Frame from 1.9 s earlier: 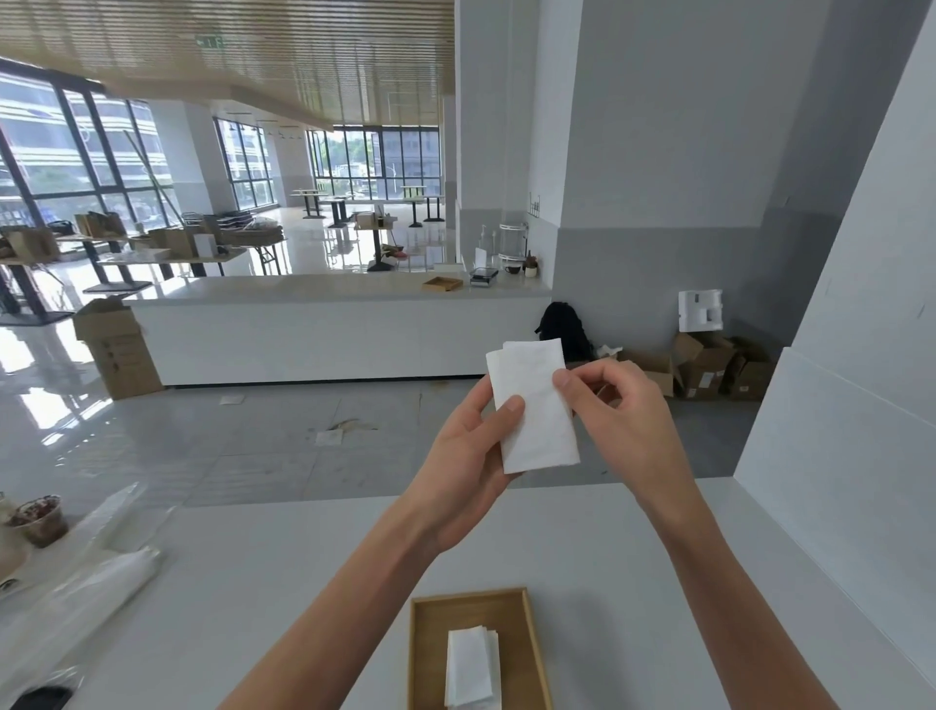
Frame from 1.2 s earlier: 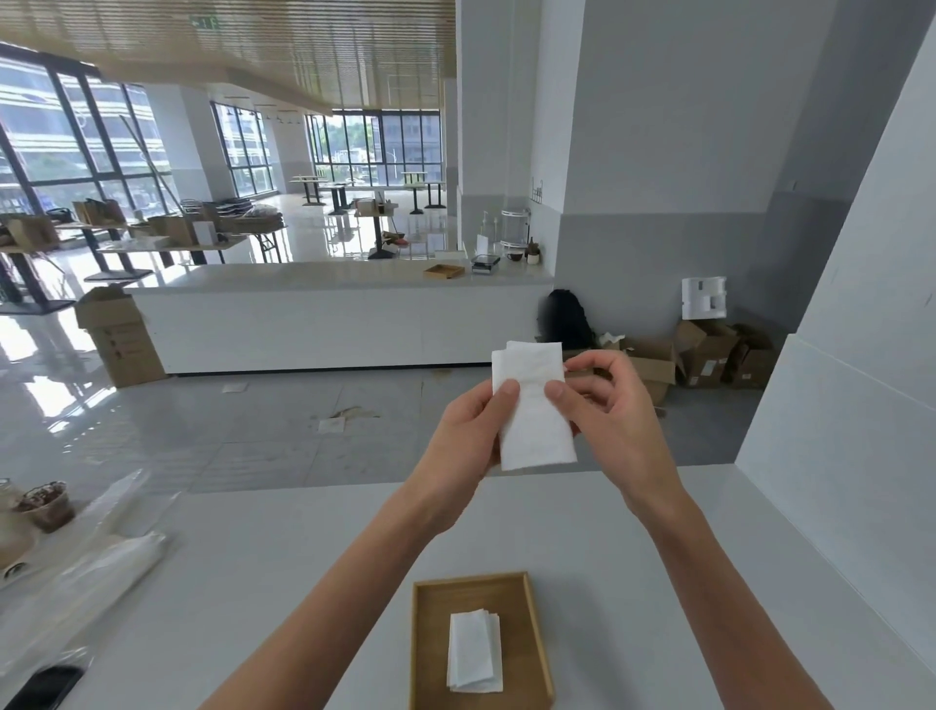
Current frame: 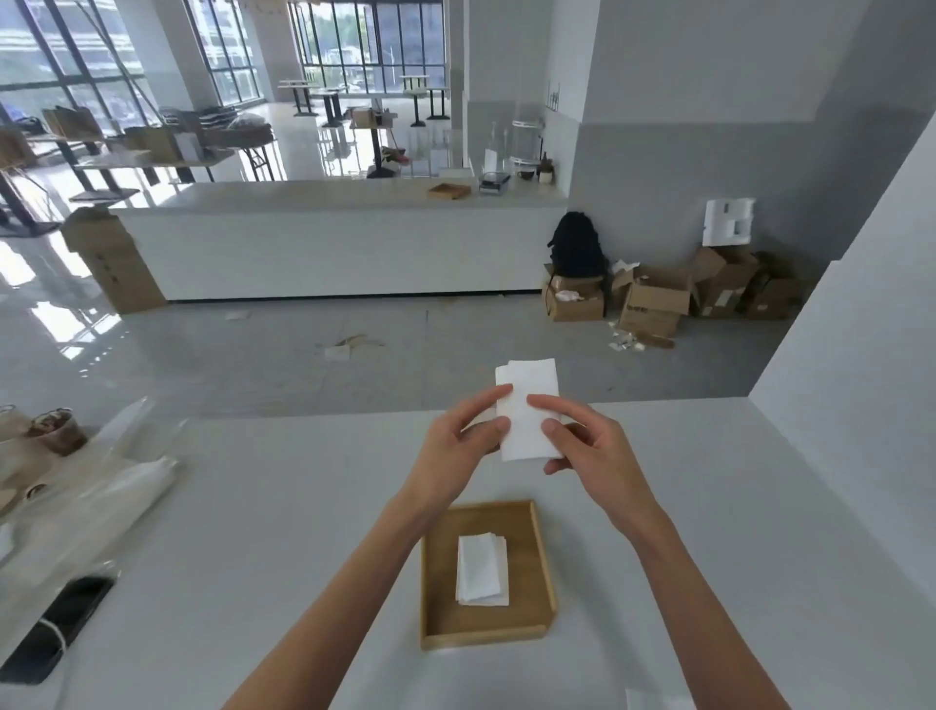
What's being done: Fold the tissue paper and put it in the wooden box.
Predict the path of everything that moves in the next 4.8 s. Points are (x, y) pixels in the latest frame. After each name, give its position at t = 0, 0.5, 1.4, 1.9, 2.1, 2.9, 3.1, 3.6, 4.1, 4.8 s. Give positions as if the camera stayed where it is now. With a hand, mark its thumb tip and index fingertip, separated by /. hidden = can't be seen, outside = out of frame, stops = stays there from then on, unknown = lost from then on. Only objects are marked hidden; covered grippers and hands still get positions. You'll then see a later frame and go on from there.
white tissue paper: (528, 410) (480, 559) (480, 563) stops
white tissue paper: hidden outside outside outside outside outside outside outside (830, 573) (769, 476)
left hand: (501, 423)/(508, 389) (463, 598)/(470, 556) (465, 561)/(445, 545) (495, 576)/(473, 552) (547, 620)/(534, 591) outside outside outside/(633, 677) (788, 556)/(780, 537) (756, 421)/(741, 423)
right hand: (546, 426)/(531, 402) (497, 580)/(484, 553) (500, 559)/(520, 542) (563, 593)/(579, 570) (643, 650)/(662, 624) outside outside (795, 692)/(759, 664) (841, 502)/(795, 497) (840, 456)/(849, 408)

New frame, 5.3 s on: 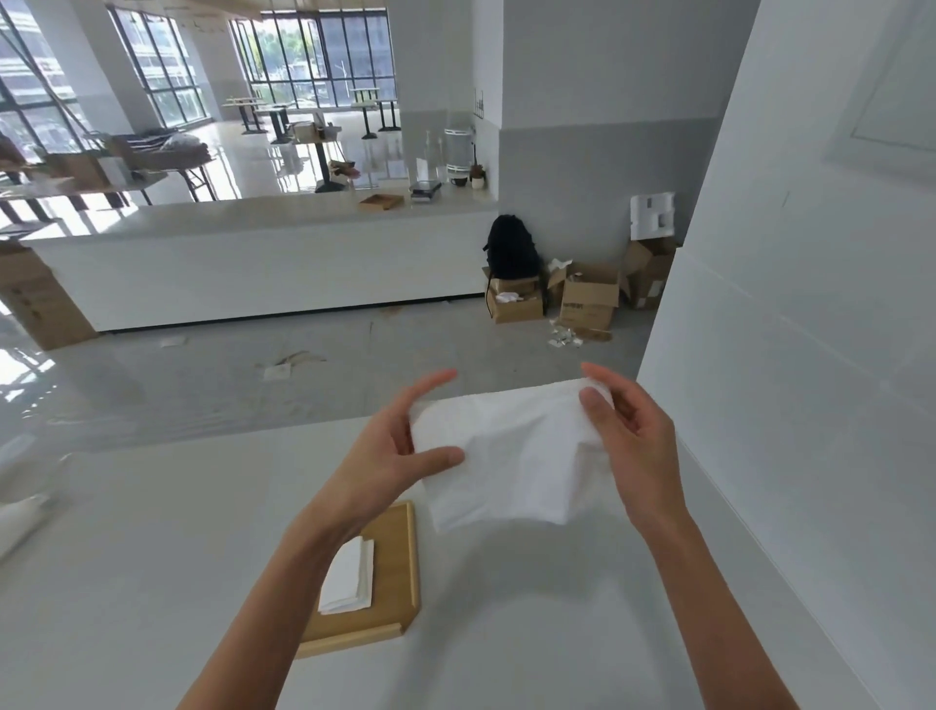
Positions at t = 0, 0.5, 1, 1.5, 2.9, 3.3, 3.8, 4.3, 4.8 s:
white tissue paper: (512, 454) (480, 437) (461, 414) (427, 401) (480, 394) (499, 418) (505, 414) (482, 401) (500, 397)
left hand: (462, 456)/(456, 374) (410, 383)/(417, 376) (384, 374)/(384, 365) (339, 357)/(338, 363) (432, 371)/(446, 350) (421, 375)/(435, 386) (454, 392)/(458, 361) (442, 384)/(437, 339) (441, 397)/(456, 390)
right hand: (587, 390)/(586, 367) (555, 406)/(554, 362) (537, 384)/(532, 365) (504, 349)/(501, 346) (498, 350)/(494, 332) (518, 362)/(503, 359) (537, 337)/(512, 314) (500, 384)/(496, 355) (531, 390)/(506, 383)

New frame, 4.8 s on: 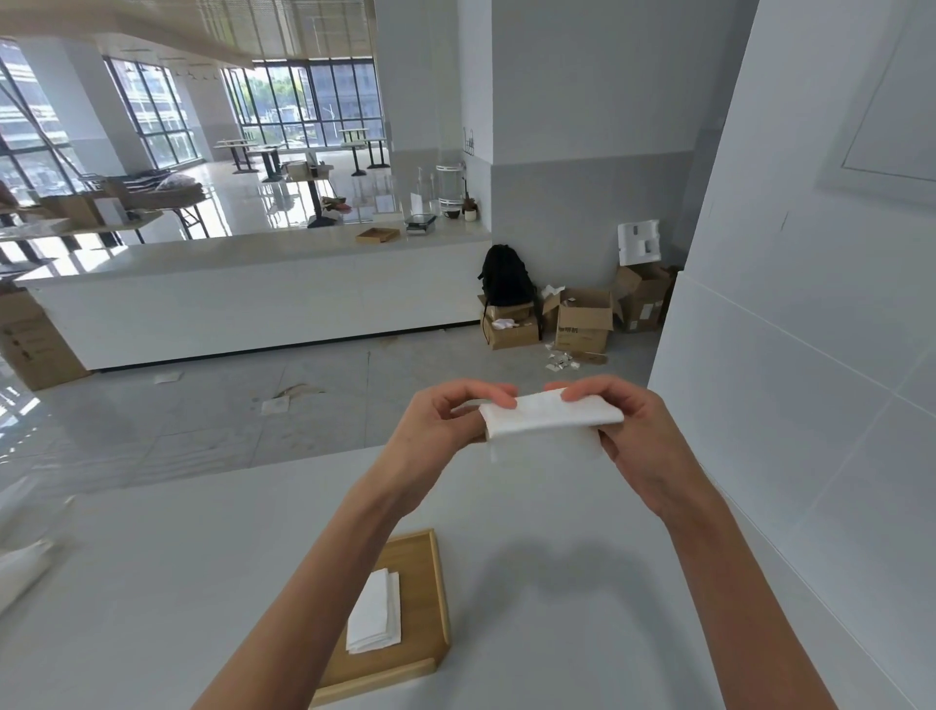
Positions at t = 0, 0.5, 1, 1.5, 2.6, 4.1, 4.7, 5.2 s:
white tissue paper: (550, 416) (556, 420) (529, 420) (509, 412) (353, 494) (363, 574) (367, 580) (363, 589)
left hand: (495, 418)/(514, 410) (487, 379)/(507, 372) (491, 413)/(494, 382) (493, 412)/(494, 407) (330, 525)/(333, 471) (346, 605)/(358, 562) (339, 612)/(356, 565) (338, 621)/(358, 582)
right hand: (580, 408)/(560, 402) (595, 407)/(581, 422) (572, 399)/(562, 377) (536, 407)/(548, 357) (383, 505)/(367, 477) (370, 586)/(368, 555) (372, 595)/(362, 576) (373, 597)/(362, 578)

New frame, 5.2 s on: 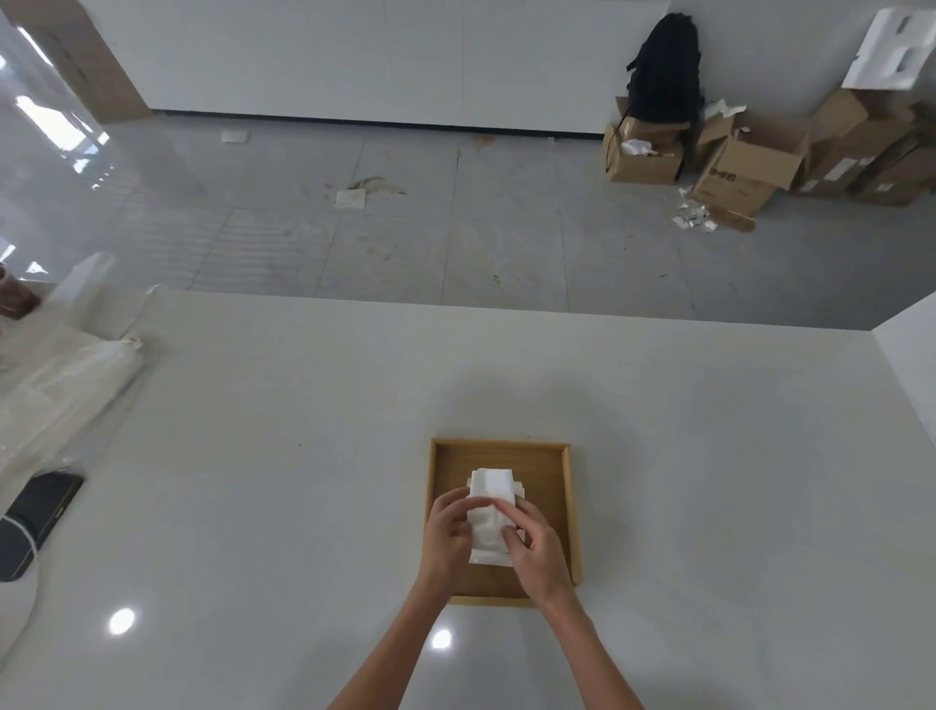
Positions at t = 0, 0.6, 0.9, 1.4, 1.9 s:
left hand: (461, 534)/(490, 502) (474, 527)/(482, 494) (462, 539)/(452, 500) (479, 508)/(462, 494) (432, 523)/(434, 498)
right hand: (505, 523)/(493, 497) (517, 541)/(509, 506) (517, 539)/(517, 509) (562, 505)/(546, 496) (559, 535)/(553, 520)

